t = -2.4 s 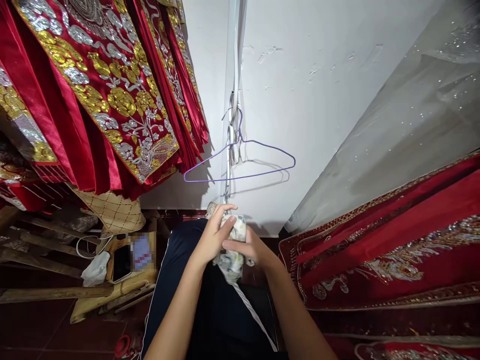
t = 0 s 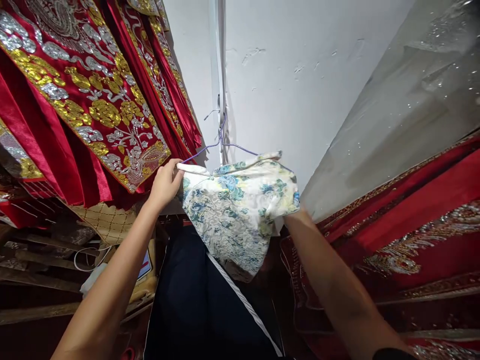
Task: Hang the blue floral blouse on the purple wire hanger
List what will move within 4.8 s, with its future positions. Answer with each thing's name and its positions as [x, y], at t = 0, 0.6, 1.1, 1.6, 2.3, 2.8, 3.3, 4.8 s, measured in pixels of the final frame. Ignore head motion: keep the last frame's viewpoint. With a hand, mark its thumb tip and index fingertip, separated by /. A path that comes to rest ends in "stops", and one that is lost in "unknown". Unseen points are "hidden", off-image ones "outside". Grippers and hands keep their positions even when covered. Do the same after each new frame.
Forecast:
blue floral blouse: [237, 208] [237, 202] [215, 245] [203, 239] [224, 201] [236, 207] [234, 212] [222, 202]
purple wire hanger: [225, 152] [227, 143] [190, 179] [191, 206] [209, 152] [222, 165] stops
left hand: [184, 172]/[186, 164] [165, 169]/[166, 169] [198, 172]/[209, 176] [182, 198]/[183, 200] [202, 203]/[199, 185] [219, 206]/[217, 202] [210, 217]/[209, 224] [234, 246]/[229, 249]

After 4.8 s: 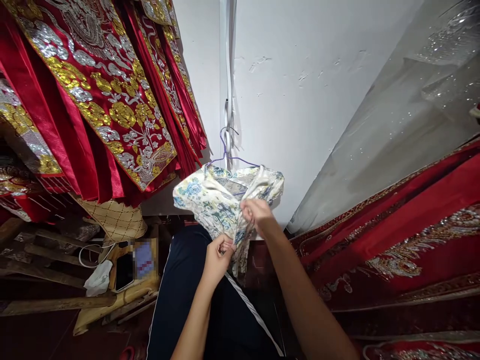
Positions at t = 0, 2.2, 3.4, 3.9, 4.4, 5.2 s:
blue floral blouse: [227, 203] [236, 208] [231, 241] [228, 242] [224, 233] [220, 220]
purple wire hanger: [229, 166] [229, 166] [229, 166] [229, 166] [229, 166] [240, 175]
right hand: [242, 205]/[241, 211] [235, 230]/[237, 239] unknown

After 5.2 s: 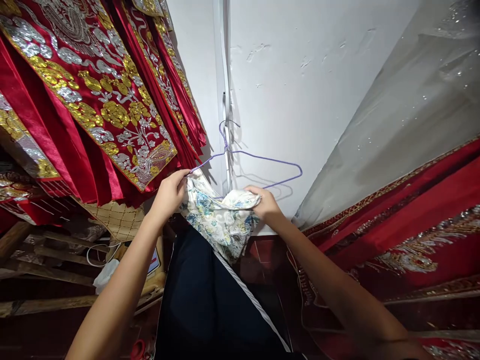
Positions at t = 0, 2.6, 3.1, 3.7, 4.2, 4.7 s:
blue floral blouse: [221, 218] [236, 194] [193, 278] [228, 198] [221, 204] [215, 198]
purple wire hanger: [240, 172] [213, 144] [183, 201] [248, 149] [228, 154] [226, 150]
left hand: [186, 182]/[193, 172] [198, 169]/[196, 168] [212, 193]/[205, 206] [185, 198]/[206, 203] [202, 220]/[193, 218] [206, 227]/[208, 220]

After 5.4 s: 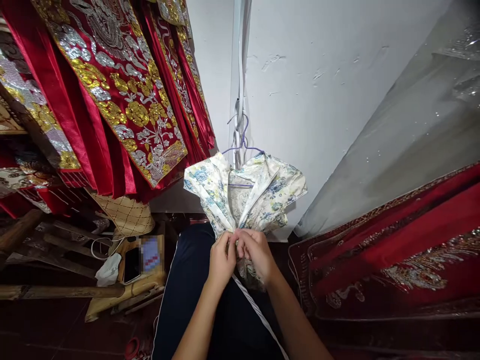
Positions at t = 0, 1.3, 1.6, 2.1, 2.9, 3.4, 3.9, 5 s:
blue floral blouse: [244, 200] [229, 203] [236, 202] [237, 253] [246, 234] [231, 234] [231, 222] [256, 214]
purple wire hanger: [241, 158] [241, 158] [241, 158] [241, 158] [241, 158] [241, 158] [265, 166] [249, 157]
left hand: [234, 243]/[237, 249] [178, 175]/[184, 172] [192, 218]/[195, 215] [228, 232]/[232, 233] [223, 232]/[221, 239] [194, 230]/[190, 239] [202, 183]/[203, 182] [194, 167]/[200, 164]
right hand: [236, 227]/[233, 239] [244, 219]/[242, 231] [238, 229]/[237, 242] [238, 227]/[229, 232] [248, 183]/[243, 177] [267, 195]/[269, 198] [257, 206]/[258, 206] [305, 182]/[309, 178]

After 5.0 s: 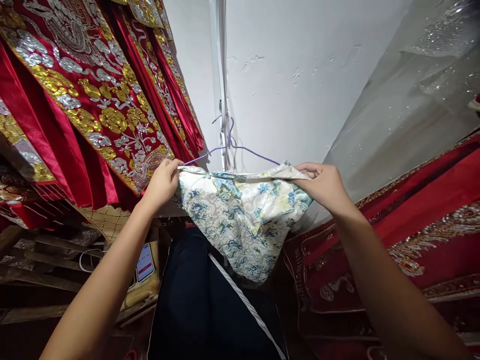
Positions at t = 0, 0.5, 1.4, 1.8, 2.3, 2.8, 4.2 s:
blue floral blouse: [244, 215] [250, 208] [249, 196] [250, 200] [244, 198] [195, 259] [224, 196]
purple wire hanger: [231, 158] [229, 151] [230, 143] [241, 141] [244, 131] [189, 175] [213, 151]
left hand: [179, 171]/[186, 167] [194, 168]/[195, 160] [185, 163]/[187, 165] [198, 159]/[199, 154] [192, 165]/[193, 156] [202, 187]/[205, 192] [223, 224]/[217, 232]

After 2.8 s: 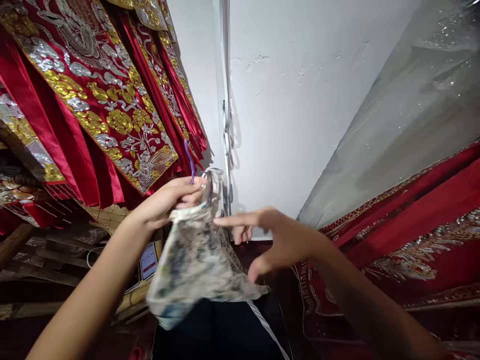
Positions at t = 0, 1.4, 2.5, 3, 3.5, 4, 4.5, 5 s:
blue floral blouse: [199, 258] [227, 197] [231, 202] [229, 202] [236, 199] [230, 203] [231, 211] [232, 211]
purple wire hanger: [193, 175] [216, 151] [223, 149] stops
left hand: [206, 187]/[208, 192] [226, 224]/[220, 232] [233, 245]/[240, 250] [230, 247]/[238, 242] [226, 187]/[219, 181] [229, 180]/[218, 175] [229, 185]/[215, 183] [226, 192]/[213, 189]
right hand: [245, 270]/[218, 215] [279, 144]/[277, 157] [256, 239]/[256, 236] [229, 251]/[231, 255] [232, 245]/[237, 251] [237, 214]/[235, 211] [236, 182]/[231, 183] [230, 184]/[226, 186]

